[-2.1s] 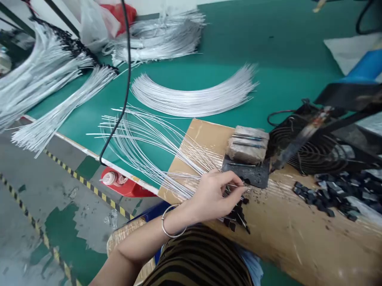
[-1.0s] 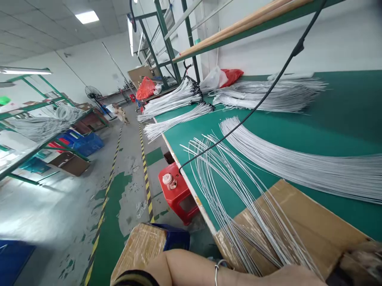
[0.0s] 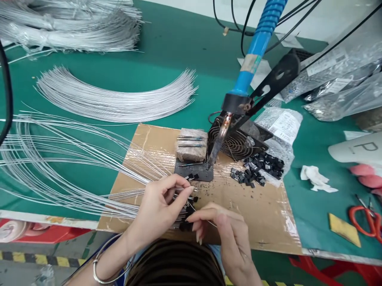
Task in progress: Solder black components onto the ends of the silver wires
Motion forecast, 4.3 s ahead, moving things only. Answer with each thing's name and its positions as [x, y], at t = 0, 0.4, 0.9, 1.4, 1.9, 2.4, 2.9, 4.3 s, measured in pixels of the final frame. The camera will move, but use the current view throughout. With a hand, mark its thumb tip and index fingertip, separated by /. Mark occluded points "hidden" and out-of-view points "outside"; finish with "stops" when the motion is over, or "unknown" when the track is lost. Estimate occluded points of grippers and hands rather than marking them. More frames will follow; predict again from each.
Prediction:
pair of silver-white wires: [101, 157] [105, 159] [111, 162] [109, 169] [114, 162] [115, 162] [118, 166] [122, 161]
small black component: hidden hidden hidden [246, 180] [212, 198] [210, 197] [215, 194] [207, 190]
thin solder wire: [208, 221] [244, 220] [255, 208] [241, 184] [240, 221] [238, 221] [244, 216] [238, 211]
left hand: [189, 189]/[188, 193] [189, 189]/[190, 193] [191, 187]/[192, 192] [193, 191]/[193, 195] [193, 188]/[193, 196] [194, 189]/[195, 196] [196, 189]/[196, 196] [203, 188]/[202, 195]
right hand: [213, 212]/[187, 222] [244, 189]/[234, 189] [236, 177]/[235, 176] [247, 180]/[248, 181] [215, 198]/[212, 195] [212, 196]/[210, 192] [217, 191]/[217, 188] [212, 188]/[210, 187]

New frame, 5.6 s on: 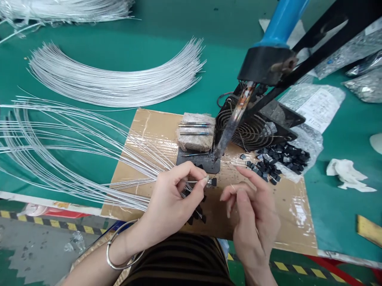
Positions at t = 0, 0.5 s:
right hand: [240, 188]/[238, 171] [231, 190]/[232, 201]

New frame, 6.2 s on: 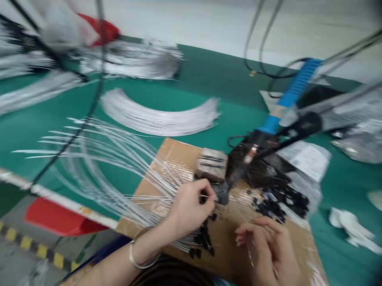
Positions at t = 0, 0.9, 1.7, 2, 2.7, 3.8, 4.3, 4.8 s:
pair of silver-white wires: [138, 163] [165, 159] stops
small black component: [217, 197] [227, 195] [230, 194] stops
thin solder wire: [252, 258] [252, 240] [259, 236] [261, 233] stops
left hand: [213, 197]/[216, 202] [221, 195]/[222, 200] [222, 191]/[223, 198] stops
right hand: [259, 228]/[257, 225] [238, 214]/[235, 227] [241, 210]/[244, 220] [242, 206]/[246, 216] stops

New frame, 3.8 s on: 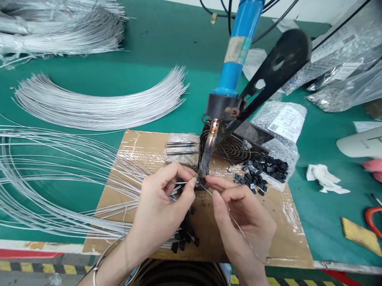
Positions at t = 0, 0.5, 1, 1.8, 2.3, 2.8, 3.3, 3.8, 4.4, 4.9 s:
thin solder wire: [236, 223] [235, 224] [235, 223] [234, 224] [235, 225] [233, 225] [234, 227] [228, 228] stops
right hand: [216, 196]/[218, 208] [217, 195]/[218, 207] [216, 196]/[217, 205] [213, 197]/[215, 206] [212, 197]/[215, 206] [212, 198]/[214, 206] [212, 200]/[214, 207] [210, 198]/[211, 205] [208, 199]/[209, 203] [209, 197]/[208, 203]

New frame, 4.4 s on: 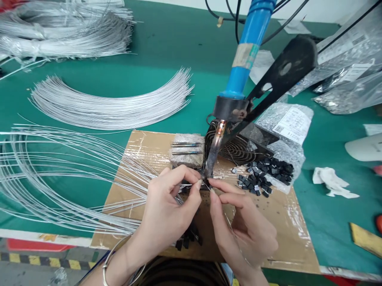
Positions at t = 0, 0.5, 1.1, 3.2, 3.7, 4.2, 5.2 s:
thin solder wire: [232, 228] [231, 228] [230, 228] [288, 209] [286, 211] hidden hidden
pair of silver-white wires: hidden hidden hidden hidden [91, 118] [68, 143] [76, 127]
left hand: [195, 181]/[200, 190] [196, 182]/[201, 191] [195, 182]/[199, 191] [160, 119]/[158, 112] [148, 110]/[150, 108] [151, 165]/[148, 174] [151, 115]/[150, 121]
right hand: [213, 198]/[214, 202] [214, 197]/[213, 202] [213, 195]/[213, 200] [296, 201]/[275, 203] [291, 197]/[275, 203] unknown

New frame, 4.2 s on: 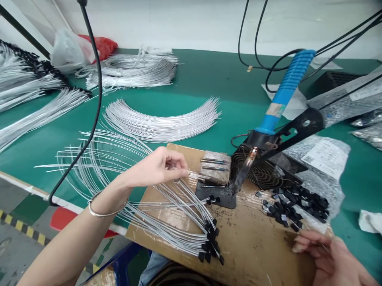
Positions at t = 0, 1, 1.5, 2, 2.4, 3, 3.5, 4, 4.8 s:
thin solder wire: hidden hidden hidden hidden [249, 245] [261, 259] [267, 251] [261, 246] [260, 239]
pair of silver-white wires: [143, 148] [142, 137] [134, 144] [138, 171] [146, 177] [147, 176] [151, 175] [156, 173] [157, 174]
left hand: [191, 172]/[187, 179] [191, 133]/[189, 137] [178, 137]/[179, 144] [197, 207]/[190, 217] [205, 217]/[196, 229] [211, 213]/[217, 218] [222, 218]/[217, 230] [225, 215]/[220, 227] [224, 218]/[220, 232]

